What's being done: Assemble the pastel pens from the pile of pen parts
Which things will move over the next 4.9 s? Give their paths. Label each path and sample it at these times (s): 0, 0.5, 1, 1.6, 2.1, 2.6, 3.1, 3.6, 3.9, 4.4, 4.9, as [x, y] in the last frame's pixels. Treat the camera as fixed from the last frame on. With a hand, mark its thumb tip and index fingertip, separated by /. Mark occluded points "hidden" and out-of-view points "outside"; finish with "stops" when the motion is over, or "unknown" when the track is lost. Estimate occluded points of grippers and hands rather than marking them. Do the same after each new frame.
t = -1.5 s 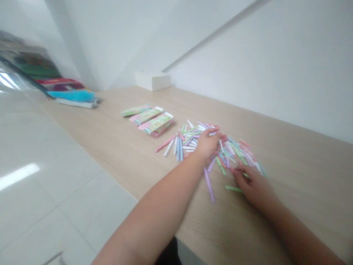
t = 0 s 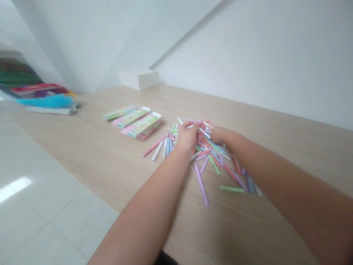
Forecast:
green pen barrel: [232, 189] [232, 189] [232, 189] [232, 189] [232, 189] hidden hidden hidden hidden hidden [236, 181]
green pen end piece: hidden [246, 154] [261, 196] [263, 194] [264, 194] [265, 199] [272, 200] [274, 201] [273, 203] [287, 196] [284, 202]
white pen tube: [205, 133] [215, 142] [232, 160] [235, 163] [244, 168] [268, 186] [263, 200] [263, 202] [263, 185] [262, 165] hidden
left hand: [199, 121]/[194, 122] [213, 127]/[207, 127] [236, 146]/[227, 144] [236, 148]/[231, 146] [253, 161]/[245, 155] [277, 197]/[268, 188] [273, 208]/[267, 197] [271, 209]/[265, 199] [277, 200]/[263, 188] [254, 194]/[242, 180] [232, 180]/[229, 179]

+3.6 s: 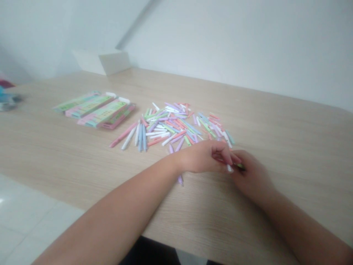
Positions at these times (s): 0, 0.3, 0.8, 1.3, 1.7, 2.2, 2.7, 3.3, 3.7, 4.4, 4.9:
green pen barrel: hidden hidden hidden [208, 155] [209, 152] [216, 155] [207, 147] [205, 146] [205, 147] [212, 151] [212, 151]
green pen end piece: [240, 166] [239, 169] [250, 160] [248, 166] [250, 165] [238, 168] [254, 162] [247, 153] [242, 154] stops
white pen tube: [229, 169] [229, 154] [230, 137] hidden hidden hidden hidden hidden hidden hidden hidden
thin white pen refill: hidden hidden hidden [221, 157] [225, 157] [224, 160] [225, 151] [221, 149] [222, 150] [225, 152] [225, 152]
left hand: [233, 172]/[228, 165] [236, 163]/[226, 156] [222, 163]/[214, 153] [205, 155]/[203, 155] [206, 152]/[204, 152] [214, 154]/[213, 154] [219, 148]/[213, 152] [216, 146]/[208, 153] [216, 147]/[209, 152] [216, 155]/[216, 154] [218, 154]/[215, 155]
right hand: [229, 164]/[225, 161] [227, 164]/[224, 160] [234, 153]/[231, 155] [235, 166]/[230, 165] [239, 166]/[234, 165] [232, 167]/[227, 166] [239, 156]/[231, 149] [236, 152]/[242, 151] [234, 154]/[238, 152] stops

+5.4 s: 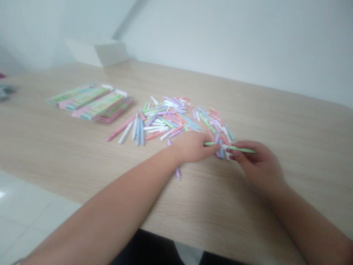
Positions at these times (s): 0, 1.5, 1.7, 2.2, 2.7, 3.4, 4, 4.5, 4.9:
green pen barrel: [210, 144] [209, 143] [209, 142] [209, 143] [209, 143] [209, 145] [213, 148] [216, 150] [218, 150]
green pen end piece: [242, 149] [247, 148] [248, 148] [247, 148] [247, 148] [243, 149] [234, 152] [235, 152] [232, 153]
left hand: [222, 145]/[209, 150] [220, 145]/[208, 149] [219, 144]/[209, 148] [219, 145]/[212, 147] [219, 145]/[211, 148] [220, 146]/[210, 149] [221, 152]/[214, 153] [216, 152]/[215, 153] [217, 152]/[217, 153]
right hand: [232, 151]/[235, 146] [240, 145]/[241, 145] [242, 144]/[243, 145] [241, 145]/[242, 145] [241, 145]/[241, 145] [237, 148]/[238, 146] [226, 152]/[229, 149] [226, 152]/[227, 151] [228, 151]/[227, 153]

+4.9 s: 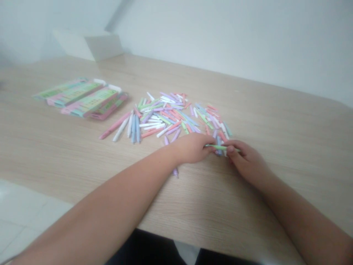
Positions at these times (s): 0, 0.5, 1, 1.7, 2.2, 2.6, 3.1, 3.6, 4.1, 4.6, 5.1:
green pen barrel: [216, 146] [217, 148] [216, 148] [217, 146] [217, 145] [218, 143] [218, 144] [213, 138] [208, 129] [210, 130] [210, 133]
green pen end piece: [230, 149] [227, 150] [226, 150] [225, 150] [225, 147] [225, 144] [227, 146] [231, 142] [224, 141] [224, 143] [225, 147]
left hand: [215, 149]/[215, 150] [213, 149]/[214, 149] [213, 150]/[214, 150] [214, 147]/[214, 145] [214, 146]/[213, 143] [215, 144]/[213, 142] [215, 145]/[213, 144] [218, 141]/[217, 137] [200, 119]/[214, 121] [204, 121]/[218, 119] [199, 118]/[202, 119]
right hand: [226, 148]/[225, 149] [230, 148]/[229, 157] [229, 149]/[229, 158] [228, 149]/[227, 157] [227, 149]/[223, 149] [227, 146]/[224, 149] [226, 149]/[221, 147] [230, 144]/[227, 146] [229, 144]/[225, 154] [228, 148]/[225, 155] [226, 159]/[220, 141]

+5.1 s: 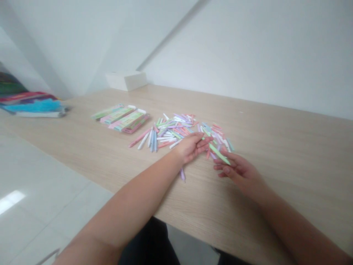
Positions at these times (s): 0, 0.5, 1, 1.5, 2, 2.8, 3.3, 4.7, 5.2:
green pen barrel: [212, 146] [214, 147] [215, 147] [221, 151] [184, 139] [147, 127] [147, 126] [143, 129] [143, 129]
green pen end piece: [223, 158] [228, 157] [228, 156] [229, 151] hidden hidden hidden hidden hidden
purple pen: [183, 174] [183, 174] [183, 174] [183, 174] [183, 174] [183, 174] [169, 164] [229, 179] [218, 168]
pile of pastel pen parts: [191, 132] [191, 132] [191, 132] [191, 132] [191, 132] [191, 132] [191, 132] [197, 137] [194, 137]
bunch of assembled pastel pens: [147, 138] [147, 138] [147, 138] [147, 138] hidden hidden [134, 139] stops
left hand: [203, 135]/[205, 135] [208, 136]/[204, 138] [207, 135]/[205, 137] [219, 152]/[218, 153] [160, 128]/[149, 125] [147, 131]/[141, 129] [149, 131]/[142, 127] [177, 137]/[179, 131] [199, 153]/[194, 140]
right hand: [224, 167]/[220, 153] [225, 161]/[222, 153] [225, 159]/[223, 151] [228, 157]/[227, 150] [216, 168]/[217, 155] [211, 182]/[208, 162] [164, 170]/[160, 152] [229, 195]/[220, 175] unknown

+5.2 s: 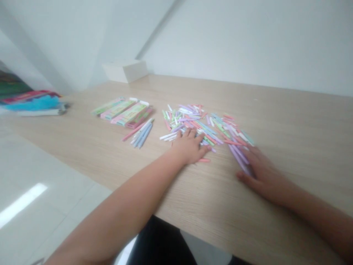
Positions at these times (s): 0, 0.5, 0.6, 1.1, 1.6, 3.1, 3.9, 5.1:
purple pen: [238, 167] [225, 154] [225, 154] [217, 154] stops
left hand: [212, 148]/[205, 134] [213, 141]/[207, 134] [214, 140]/[207, 135] [217, 136]/[212, 128] [221, 139]/[215, 131] [222, 146]/[216, 142] stops

